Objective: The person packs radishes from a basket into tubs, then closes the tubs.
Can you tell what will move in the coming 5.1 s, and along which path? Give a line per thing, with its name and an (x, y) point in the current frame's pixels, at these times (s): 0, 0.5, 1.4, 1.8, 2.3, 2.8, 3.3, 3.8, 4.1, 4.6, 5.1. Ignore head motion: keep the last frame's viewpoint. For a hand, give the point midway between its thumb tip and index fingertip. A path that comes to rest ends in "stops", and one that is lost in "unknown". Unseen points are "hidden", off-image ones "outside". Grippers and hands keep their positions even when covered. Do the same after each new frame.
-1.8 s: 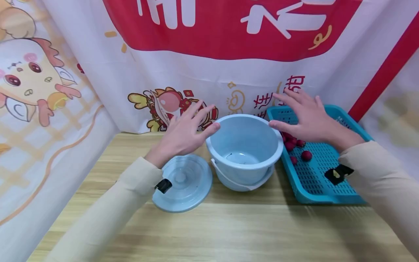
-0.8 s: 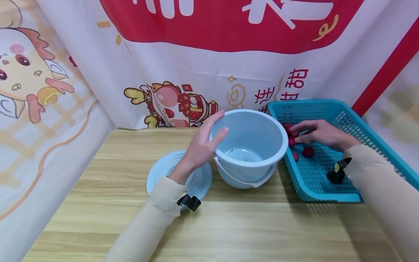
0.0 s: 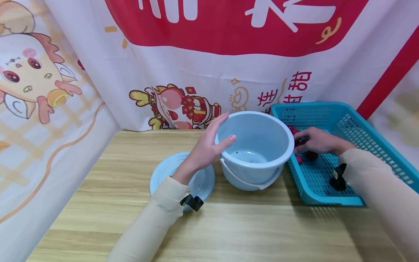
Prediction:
red radish: (296, 143) (296, 139) (254, 114) (249, 121) (247, 129) (247, 130) (247, 132) (248, 133) (260, 159) stops
right hand: (285, 147) (288, 137) (249, 110) (242, 120) (242, 126) (242, 129) (242, 130) (242, 130) (243, 129) (243, 129) (271, 103)

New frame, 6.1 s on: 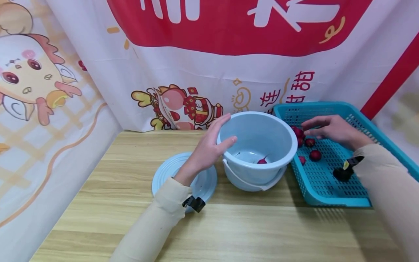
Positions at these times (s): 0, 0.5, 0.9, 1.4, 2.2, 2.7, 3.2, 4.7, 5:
red radish: (310, 143) (310, 143) (309, 142) (309, 141) (294, 106) (262, 116) (253, 127) (254, 135) (254, 135)
right hand: (299, 128) (306, 137) (306, 140) (305, 139) (290, 103) (257, 114) (250, 128) (248, 135) (248, 136)

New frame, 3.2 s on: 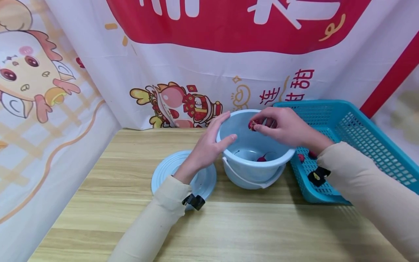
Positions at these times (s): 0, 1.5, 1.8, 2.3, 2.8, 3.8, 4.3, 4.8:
red radish: (253, 125) (254, 133) (254, 133) (248, 153) stops
right hand: (249, 126) (247, 133) (248, 134) (248, 133) (253, 128) (304, 130) (309, 144) (309, 151)

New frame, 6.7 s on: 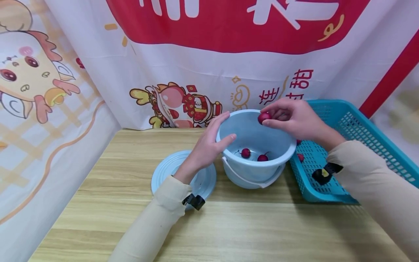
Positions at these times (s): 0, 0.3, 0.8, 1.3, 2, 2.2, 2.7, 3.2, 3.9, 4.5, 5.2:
red radish: (264, 118) (258, 121) (254, 128) (254, 130) (254, 132) (236, 152) stops
right hand: (259, 118) (253, 123) (250, 129) (249, 132) (248, 132) (249, 132) (250, 131) (261, 119) (296, 124) (290, 144) (289, 150)

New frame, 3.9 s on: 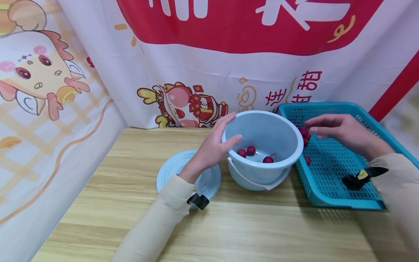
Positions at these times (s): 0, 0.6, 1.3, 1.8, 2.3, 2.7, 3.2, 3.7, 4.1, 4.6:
red radish: (307, 160) (307, 160) (307, 160) (306, 157) (307, 158) (306, 156) (306, 156) (305, 154) (306, 152) (305, 138)
right hand: (304, 126) (297, 146) (296, 152) (296, 156) (299, 158) (299, 156) (299, 155) (299, 155) (298, 154) (297, 135)

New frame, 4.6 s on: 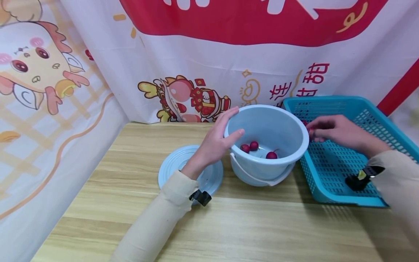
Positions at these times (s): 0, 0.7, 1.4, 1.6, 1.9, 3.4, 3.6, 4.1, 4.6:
red radish: (310, 134) (283, 111) (265, 126) (266, 128) (268, 128) (267, 157) stops
right hand: (302, 130) (276, 113) (258, 128) (259, 129) (261, 130) (291, 105) (298, 103) (300, 114) (303, 121)

